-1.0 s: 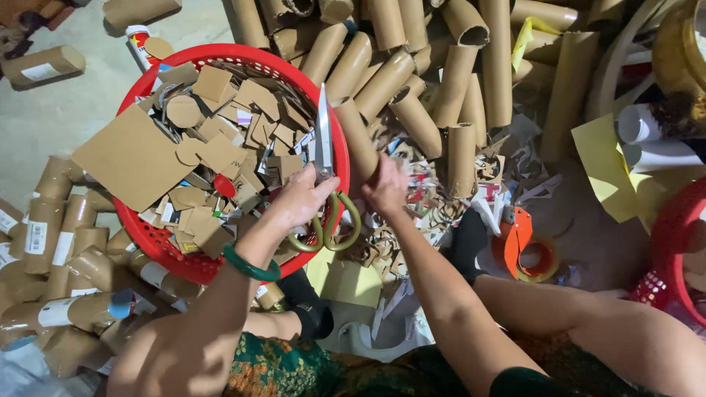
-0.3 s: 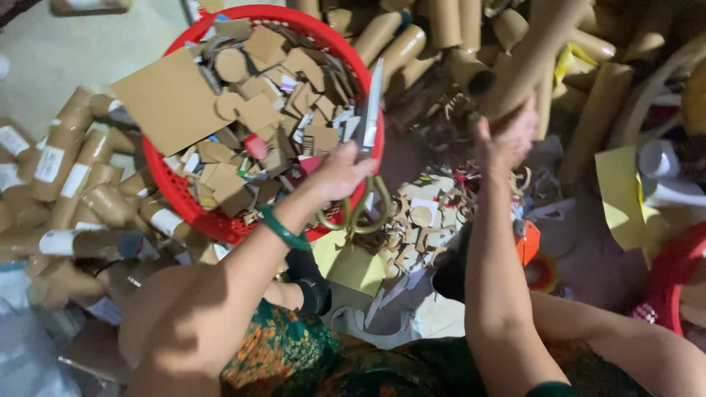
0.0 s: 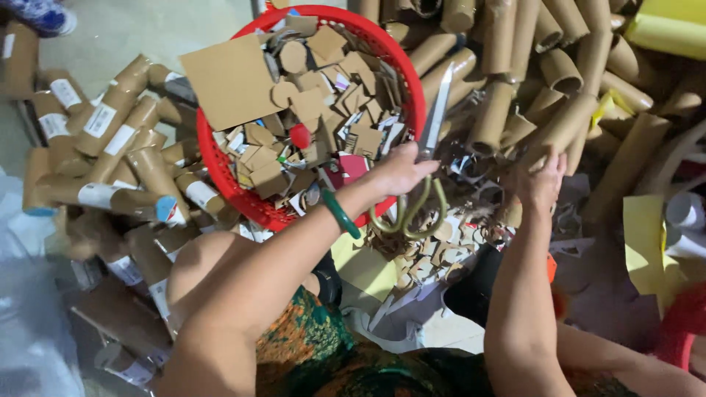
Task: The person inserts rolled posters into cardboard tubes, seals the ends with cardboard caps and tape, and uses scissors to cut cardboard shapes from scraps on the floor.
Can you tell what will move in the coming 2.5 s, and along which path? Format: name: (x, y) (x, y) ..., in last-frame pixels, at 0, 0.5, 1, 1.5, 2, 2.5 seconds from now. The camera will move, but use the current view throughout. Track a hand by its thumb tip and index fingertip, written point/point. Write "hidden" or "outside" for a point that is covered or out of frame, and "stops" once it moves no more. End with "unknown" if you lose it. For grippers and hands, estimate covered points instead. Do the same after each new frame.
large scissors with brass-colored handles: (424, 161) (427, 123) (458, 192) (463, 236) (456, 257) (456, 257)
small square cardboard scrap: (365, 140) (365, 140) (365, 140) (369, 148) (418, 173) (432, 184)
left hand: (436, 164)/(420, 162) (438, 115)/(437, 122) (363, 181)/(354, 154) (354, 153)/(356, 140) (418, 185)/(425, 170) (431, 196)/(440, 179)
right hand: (522, 164)/(550, 144) (436, 154)/(419, 140) (453, 222)/(449, 191) (461, 277)/(451, 223) (453, 309)/(434, 239) (442, 306)/(458, 231)

